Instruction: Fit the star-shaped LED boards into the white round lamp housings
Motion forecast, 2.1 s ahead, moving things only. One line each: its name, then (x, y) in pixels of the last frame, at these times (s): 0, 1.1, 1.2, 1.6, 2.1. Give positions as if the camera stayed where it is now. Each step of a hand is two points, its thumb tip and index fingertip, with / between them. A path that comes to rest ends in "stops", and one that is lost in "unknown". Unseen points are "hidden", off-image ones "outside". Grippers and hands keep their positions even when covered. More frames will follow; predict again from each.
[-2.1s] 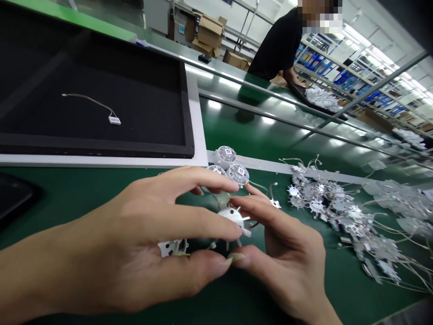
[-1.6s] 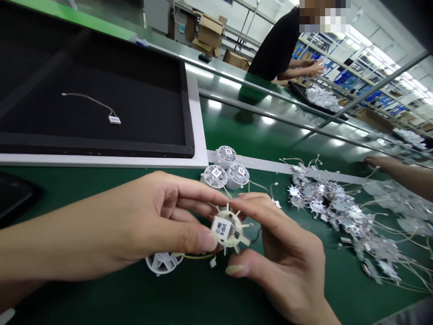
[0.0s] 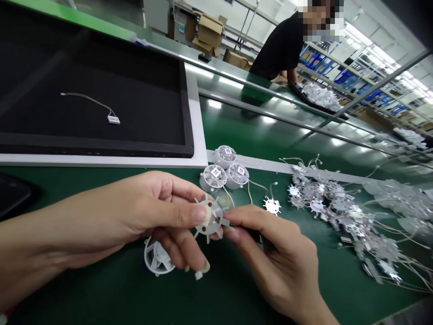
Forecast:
star-shaped LED board with wire: (209, 218) (213, 224) (214, 223) (217, 235) (215, 226)
left hand: (227, 209)/(221, 231) (235, 209)/(219, 239) (239, 218)/(223, 235) (230, 252)/(222, 239) (224, 230)/(222, 226)
right hand: (226, 225)/(216, 227) (226, 228)/(219, 238) (225, 224)/(224, 241) (224, 225)/(229, 254) (220, 223)/(220, 244)

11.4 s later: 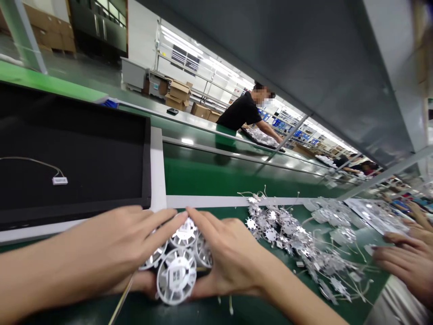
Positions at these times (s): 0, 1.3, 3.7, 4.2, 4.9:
white round lamp housing: (204, 251) (194, 138) hidden hidden hidden
white round lamp housing: (184, 233) (190, 135) hidden hidden hidden
white round lamp housing: (153, 254) (184, 137) hidden hidden hidden
white round lamp housing: (177, 275) (188, 139) hidden hidden hidden
left hand: (154, 273)/(185, 224) (184, 140)/(184, 134) unknown
right hand: (176, 299)/(181, 208) (189, 142)/(195, 135) (192, 246)/(195, 245) (176, 257)/(181, 241) (196, 240)/(189, 240)

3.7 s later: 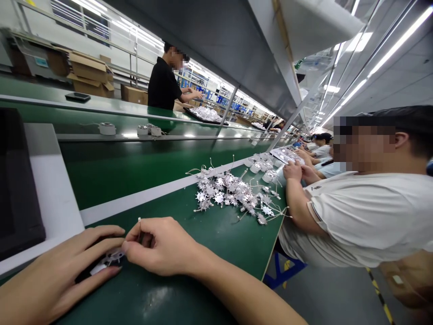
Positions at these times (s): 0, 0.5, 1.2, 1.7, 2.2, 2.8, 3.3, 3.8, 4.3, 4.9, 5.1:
star-shaped LED board with wire: (112, 258) (110, 257) (111, 255) (107, 243) (103, 243) (113, 266) (105, 262) (105, 261) (105, 265) (103, 276) (108, 264)
right hand: (122, 256)/(127, 252) (92, 283)/(107, 258) (116, 250)/(110, 253) (107, 277)/(97, 281) (112, 264)/(96, 267) (131, 227)/(129, 235) (141, 218)/(143, 207) (116, 264)/(107, 254) (108, 278)/(106, 258) (118, 259)/(113, 265) (123, 252)/(119, 258)

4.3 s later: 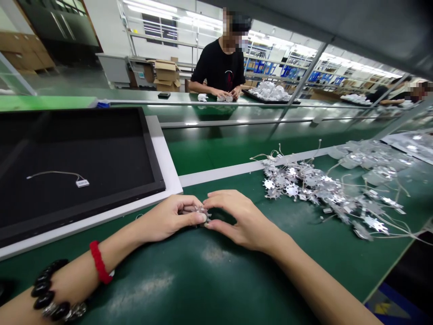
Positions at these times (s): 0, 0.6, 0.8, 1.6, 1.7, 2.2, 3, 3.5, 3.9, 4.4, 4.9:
star-shaped LED board with wire: (202, 215) (202, 222) (204, 215) (201, 208) (200, 208) (200, 216) (198, 212) (200, 215) (201, 215) (198, 211) (197, 200)
left hand: (210, 218)/(203, 221) (213, 218)/(205, 226) (211, 217)/(208, 220) (207, 207)/(208, 205) (207, 208)/(209, 203) (208, 216)/(212, 211) (205, 207)/(205, 213) (207, 213)/(205, 214) (208, 214)/(206, 213) (205, 209)/(203, 209) (203, 200)/(199, 197)
right hand: (205, 225)/(203, 211) (209, 214)/(205, 217) (212, 210)/(209, 214) (212, 208)/(204, 212) (211, 205)/(205, 215) (205, 221)/(206, 222) (217, 211)/(209, 213) (218, 204)/(214, 211) (212, 209)/(213, 214) (213, 211)/(203, 210) (212, 209)/(203, 206)

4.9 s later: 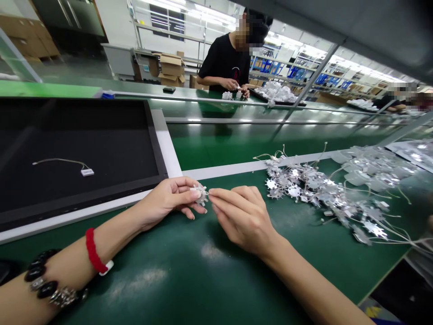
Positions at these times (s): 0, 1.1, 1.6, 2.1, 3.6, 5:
star-shaped LED board with wire: (201, 195) (203, 210) (204, 201) (205, 206) stops
left hand: (207, 194)/(203, 192) (209, 209)/(209, 208) (212, 206)/(208, 203) (213, 213)/(207, 204) (215, 220)/(209, 216) (213, 216)/(211, 193)
right hand: (216, 204)/(207, 201) (218, 201)/(207, 189) (218, 203)/(212, 204) (216, 203)/(207, 203) (211, 205)/(205, 208) (210, 205)/(207, 209)

